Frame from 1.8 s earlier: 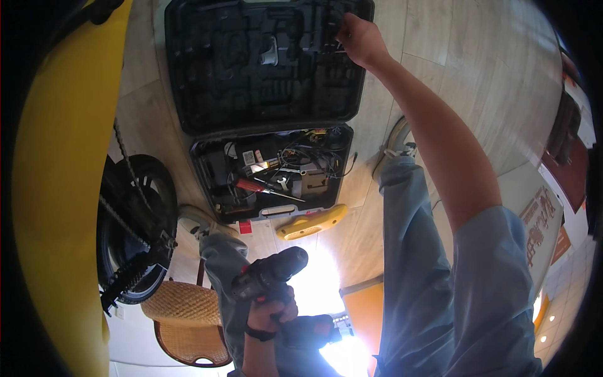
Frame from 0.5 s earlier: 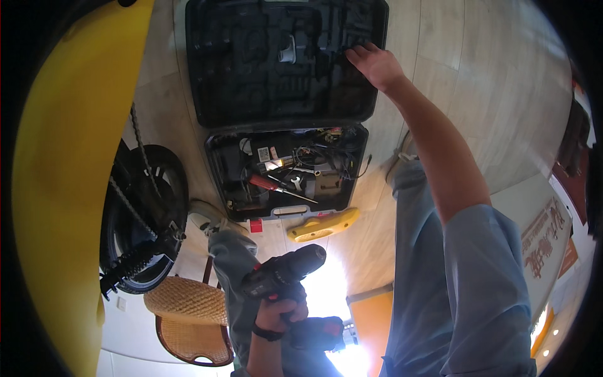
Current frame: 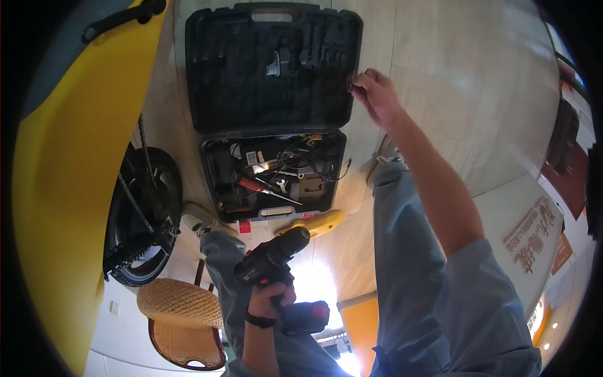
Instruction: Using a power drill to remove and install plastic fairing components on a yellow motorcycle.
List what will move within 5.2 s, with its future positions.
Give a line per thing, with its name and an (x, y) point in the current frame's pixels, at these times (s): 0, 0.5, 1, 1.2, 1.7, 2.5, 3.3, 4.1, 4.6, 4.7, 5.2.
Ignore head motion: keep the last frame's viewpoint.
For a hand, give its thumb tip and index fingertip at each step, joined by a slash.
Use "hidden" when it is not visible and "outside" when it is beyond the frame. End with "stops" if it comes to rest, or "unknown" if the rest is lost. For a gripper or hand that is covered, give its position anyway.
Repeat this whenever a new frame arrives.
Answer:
black cordless power drill: (281, 278) (269, 277) (239, 275) (234, 267) (248, 310) (219, 230) (245, 171) (260, 353) stops
bunch of metal screwdriver bits: (351, 87) (389, 115) (401, 350) (374, 338) (336, 317) (313, 350) (299, 361) (302, 366) (299, 369) (297, 370) (299, 365)
left hand: (283, 288)/(291, 276) (280, 293)/(281, 275) (260, 284)/(258, 282) (251, 283)/(248, 278) (275, 342)/(276, 332) (241, 239)/(238, 231) (248, 171)/(251, 169) (287, 362)/(294, 366) (286, 364)/(294, 364) stops
right hand: (360, 75)/(365, 80) (372, 89)/(380, 96) (438, 338)/(407, 349) (383, 289)/(368, 295) (357, 316)/(356, 314) (325, 351)/(317, 352) (322, 361)/(311, 360) (315, 374)/(322, 365) outside/(306, 375) outside/(303, 376) (316, 371)/(318, 366)

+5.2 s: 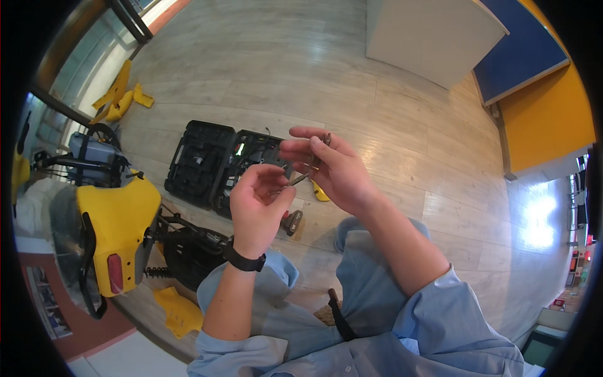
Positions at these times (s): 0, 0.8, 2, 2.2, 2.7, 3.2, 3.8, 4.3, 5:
bunch of metal screwdriver bits: (312, 166) (295, 167) (302, 176) (299, 191) (301, 211) (303, 214) (305, 205) (307, 210) (303, 219)
left hand: (293, 188)/(284, 173) (264, 170)/(262, 161) (284, 183)/(280, 171) (284, 191)/(280, 175) (293, 202)/(291, 186) (302, 211)/(298, 195) (305, 210)/(305, 194) (298, 210)/(303, 193) (289, 211)/(300, 196)
right hand: (313, 138)/(293, 133) (305, 150)/(295, 155) (307, 172)/(294, 163) (300, 195)/(281, 177) (301, 219)/(273, 194) (305, 230)/(277, 206) (305, 229)/(281, 188) (308, 221)/(312, 198) (307, 230)/(312, 205)

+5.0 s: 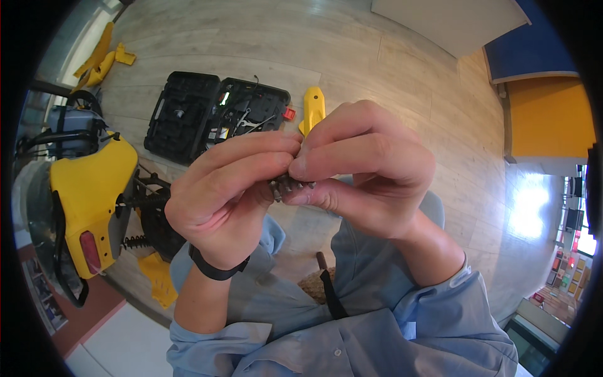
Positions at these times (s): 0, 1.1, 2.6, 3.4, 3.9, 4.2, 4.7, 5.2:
left hand: (270, 172)/(285, 152) (281, 180)/(270, 170) (276, 176)/(279, 152) (280, 176)/(290, 145) (281, 175)/(284, 145) (284, 179)/(274, 162) (287, 186)/(282, 169) (287, 188)/(284, 168)
right hand: (294, 203)/(302, 167) (299, 202)/(304, 181) (301, 190)/(292, 156) (301, 193)/(305, 158) (300, 192)/(296, 162) (298, 201)/(296, 176) stops

